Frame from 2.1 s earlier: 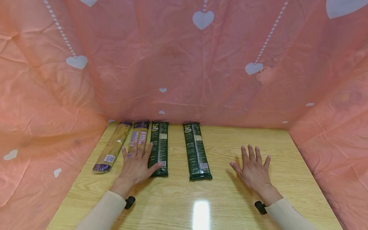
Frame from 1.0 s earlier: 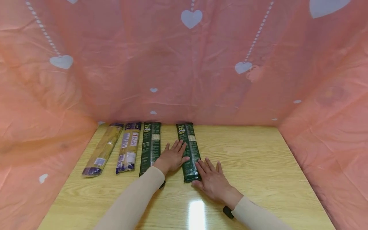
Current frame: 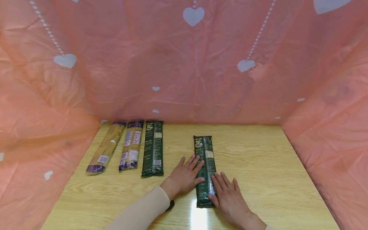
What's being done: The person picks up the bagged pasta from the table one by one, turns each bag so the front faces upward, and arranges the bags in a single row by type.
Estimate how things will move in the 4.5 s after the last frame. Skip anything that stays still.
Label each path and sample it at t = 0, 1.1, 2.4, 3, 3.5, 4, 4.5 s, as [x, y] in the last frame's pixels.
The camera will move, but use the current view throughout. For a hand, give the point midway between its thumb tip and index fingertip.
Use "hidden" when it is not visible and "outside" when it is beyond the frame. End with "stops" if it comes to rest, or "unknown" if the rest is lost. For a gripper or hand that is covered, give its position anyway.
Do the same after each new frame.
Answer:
green Olivoila spaghetti bag: [205, 170] [204, 178] [202, 172] [201, 165] [202, 158] stops
left hand: [202, 171] [203, 147] [200, 136] [199, 129] [195, 121] [202, 127] [198, 125]
right hand: [209, 186] [212, 204] [210, 200] [210, 194] [212, 188] [211, 187] [207, 184]

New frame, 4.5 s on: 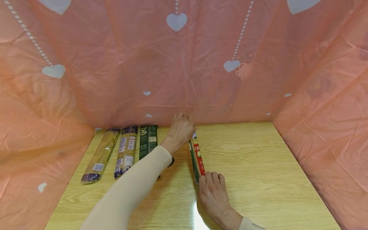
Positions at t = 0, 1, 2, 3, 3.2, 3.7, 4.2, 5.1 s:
green Olivoila spaghetti bag: [196, 157] [194, 158] [193, 160] [204, 160] [205, 159] [214, 157] [219, 157] [219, 158]
left hand: [191, 126] [187, 123] [189, 124] [193, 129] [194, 128] [202, 126] [208, 127] [208, 140]
right hand: [202, 184] [189, 186] [195, 179] [209, 178] [210, 177] [219, 174] [224, 173] [226, 171]

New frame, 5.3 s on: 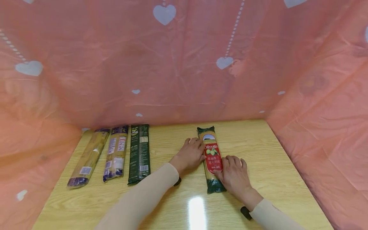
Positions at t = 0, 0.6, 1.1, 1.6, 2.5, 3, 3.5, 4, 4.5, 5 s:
green Olivoila spaghetti bag: [212, 158] [211, 159] [215, 157] [227, 153] stops
green Olivoila spaghetti bag: [139, 153] [139, 153] [139, 153] [139, 153] [139, 153] [139, 153] [138, 153] [146, 156] [154, 158] [170, 162]
left hand: [204, 150] [205, 160] unknown
right hand: [216, 167] [210, 168] [215, 167] [227, 164] [230, 162] [229, 160] [228, 160] [228, 160] [221, 158] [192, 166]

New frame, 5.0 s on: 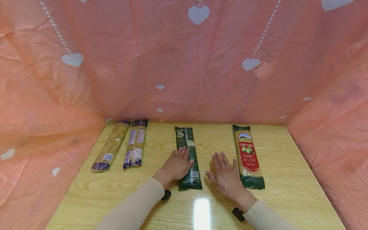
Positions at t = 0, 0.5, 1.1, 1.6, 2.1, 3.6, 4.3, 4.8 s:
green Olivoila spaghetti bag: [187, 157] [193, 164] [196, 172] [197, 173] [197, 174] [197, 159] [200, 155] [200, 154]
left hand: [188, 156] [194, 162] [196, 173] [194, 159] [199, 142] [199, 122] [200, 121] [195, 121]
right hand: [208, 164] [198, 176] [200, 186] [203, 190] [205, 196] [203, 183] [204, 178] [200, 179]

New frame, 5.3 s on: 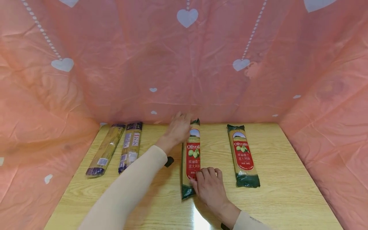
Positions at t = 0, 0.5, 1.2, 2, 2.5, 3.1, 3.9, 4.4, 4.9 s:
green Olivoila spaghetti bag: [192, 158] [188, 157] [186, 158] [211, 154] [216, 153] [218, 154] stops
left hand: [191, 121] [184, 125] [180, 127] [206, 124] [210, 124] [211, 126] [216, 142] [215, 153] [216, 154]
right hand: [193, 179] [192, 179] [192, 178] [217, 172] [222, 170] stops

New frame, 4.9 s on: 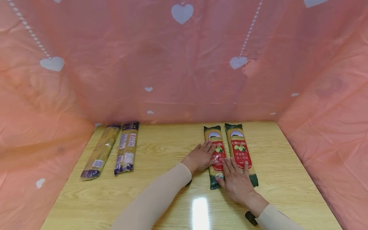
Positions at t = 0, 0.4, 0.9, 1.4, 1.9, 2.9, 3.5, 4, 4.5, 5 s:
purple-ended spaghetti bag with large lettering: [127, 148] [127, 148] [127, 148] [127, 148] [127, 147] [135, 151] hidden hidden [183, 171] [183, 175]
left hand: [215, 153] [215, 153] [191, 144] [141, 137] [130, 143] [137, 148] unknown
right hand: [218, 170] [218, 170] [217, 170] [217, 170] [217, 169] [217, 169] [217, 169] [217, 169] [210, 172] [187, 184]

